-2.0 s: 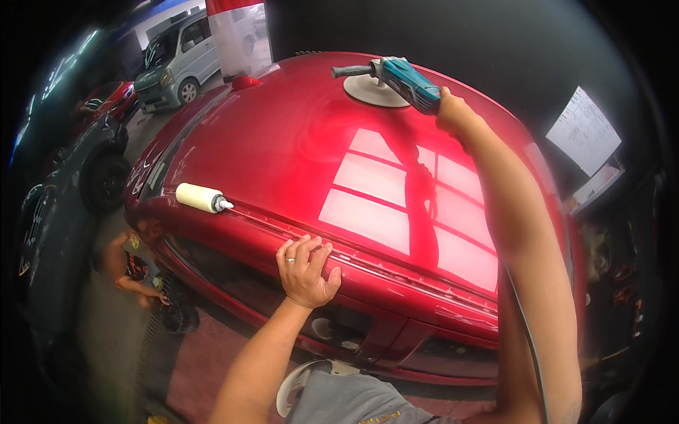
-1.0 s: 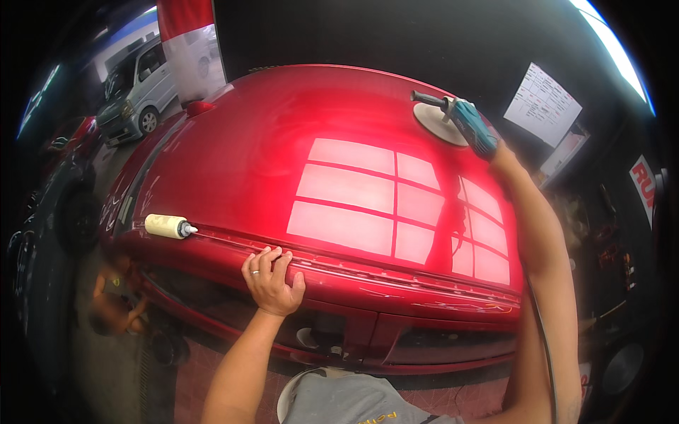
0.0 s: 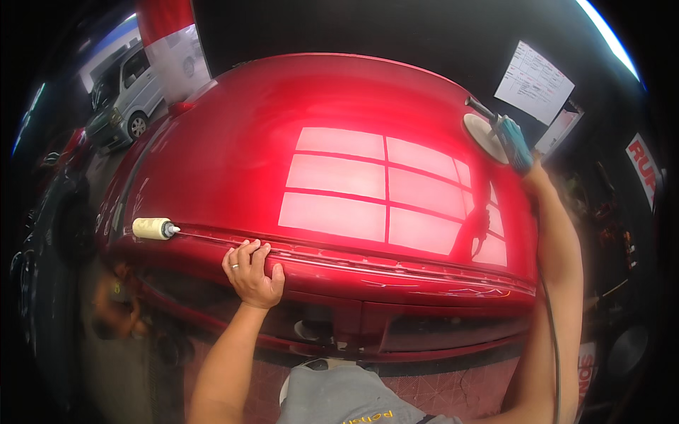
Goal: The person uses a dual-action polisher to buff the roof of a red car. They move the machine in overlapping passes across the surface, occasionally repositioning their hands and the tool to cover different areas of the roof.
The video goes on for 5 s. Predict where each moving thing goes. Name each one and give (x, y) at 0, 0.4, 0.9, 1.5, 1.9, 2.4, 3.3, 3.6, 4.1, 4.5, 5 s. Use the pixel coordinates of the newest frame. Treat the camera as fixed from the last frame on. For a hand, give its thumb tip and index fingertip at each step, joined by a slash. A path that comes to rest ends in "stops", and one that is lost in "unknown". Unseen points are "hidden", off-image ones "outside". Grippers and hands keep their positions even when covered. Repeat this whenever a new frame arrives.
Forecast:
teal electric polisher: (503, 136) (484, 124) (349, 84) (395, 93) (475, 127) (377, 101) (437, 124) (494, 148) (356, 114) (326, 114) (492, 147)
right hand: (526, 180)/(537, 160) (520, 179)/(524, 150) (411, 121)/(406, 93) (454, 143)/(450, 111) (509, 189)/(517, 157) (448, 157)/(441, 120) (495, 195)/(493, 153) (532, 218)/(539, 184) (446, 173)/(432, 130) (415, 166)/(405, 128) (521, 215)/(530, 184)

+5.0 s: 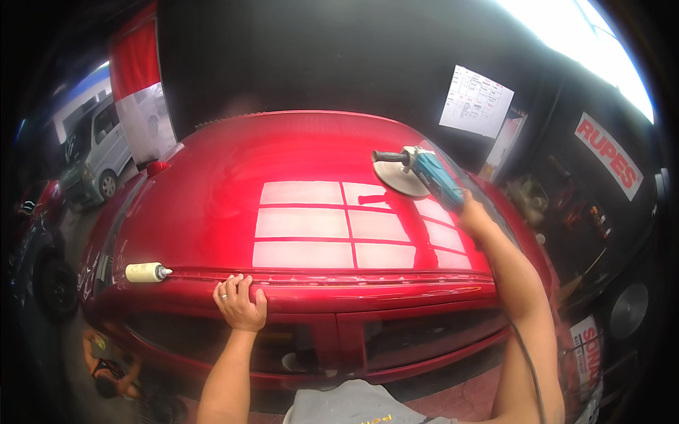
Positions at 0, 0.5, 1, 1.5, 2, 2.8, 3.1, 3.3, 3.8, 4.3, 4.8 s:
teal electric polisher: (423, 171) (349, 170) (242, 202) (413, 194) (337, 180) (381, 167) (430, 172) (427, 162) (326, 146) (300, 148) (374, 144)
right hand: (461, 219)/(464, 192) (413, 219)/(407, 183) (332, 218)/(311, 188) (470, 253)/(468, 214) (414, 227)/(401, 189) (435, 212)/(429, 184) (472, 221)/(472, 192) (462, 207)/(464, 179) (384, 178)/(372, 151) (361, 175)/(351, 152) (415, 179)/(412, 152)

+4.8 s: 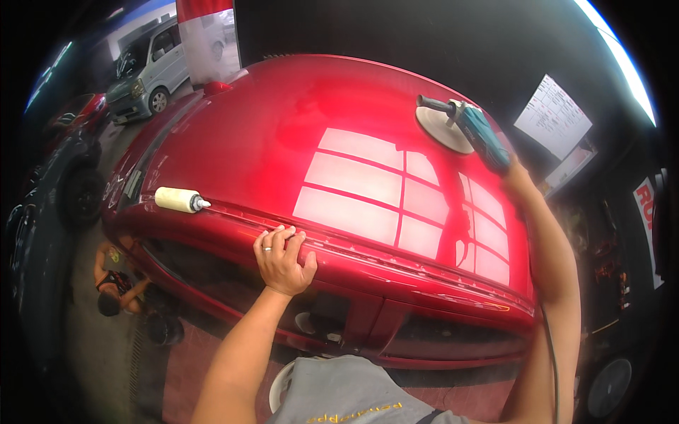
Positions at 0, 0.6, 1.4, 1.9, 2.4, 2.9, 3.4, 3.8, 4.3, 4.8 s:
teal electric polisher: (467, 126) (369, 81) (494, 140) (524, 175) (488, 145) (411, 106) (354, 102) (451, 146) (490, 179) (371, 135)
right hand: (498, 178)/(502, 149) (411, 119)/(414, 101) (518, 189)/(526, 167) (535, 224)/(549, 203) (521, 201)/(528, 172) (465, 158)/(465, 125) (423, 146)/(421, 114) (500, 213)/(507, 181) (514, 243)/(535, 223) (429, 190)/(450, 158)

